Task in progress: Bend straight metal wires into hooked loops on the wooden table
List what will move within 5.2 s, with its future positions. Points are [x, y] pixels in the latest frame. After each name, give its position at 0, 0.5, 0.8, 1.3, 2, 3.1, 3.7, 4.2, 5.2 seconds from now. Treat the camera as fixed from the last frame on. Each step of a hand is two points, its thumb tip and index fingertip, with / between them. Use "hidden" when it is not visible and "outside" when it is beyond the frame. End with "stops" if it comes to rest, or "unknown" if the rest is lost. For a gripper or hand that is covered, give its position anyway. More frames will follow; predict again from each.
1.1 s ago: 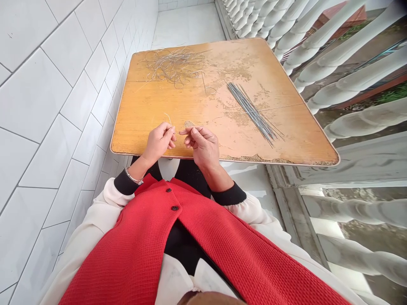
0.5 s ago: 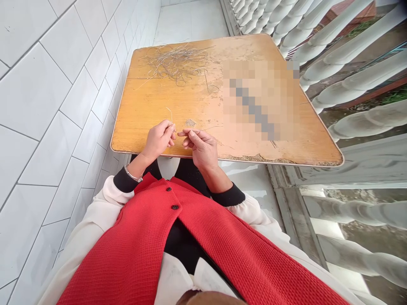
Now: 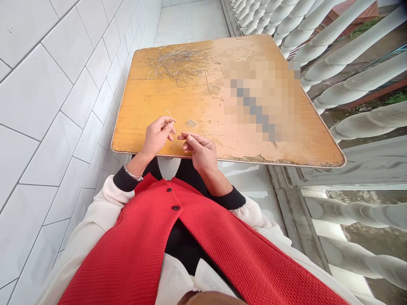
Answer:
thin metal wire: [173, 127] [174, 137] [175, 146] [169, 161] [155, 145] [162, 146] [157, 139] [174, 141] [178, 147]
left hand: [172, 123]/[175, 124] [170, 116]/[174, 120] [175, 119]/[177, 127] [189, 139]/[186, 148] [181, 122]/[178, 133] [169, 109]/[175, 113] [166, 108]/[171, 113] [179, 116]/[178, 123] [176, 119]/[179, 121]
right hand: [185, 136]/[181, 135] [181, 142]/[178, 138] [198, 130]/[198, 126] [177, 125]/[180, 122] [180, 127]/[188, 127] [179, 106]/[178, 113] [180, 118]/[177, 121] [178, 116]/[176, 119] [180, 120]/[177, 125]

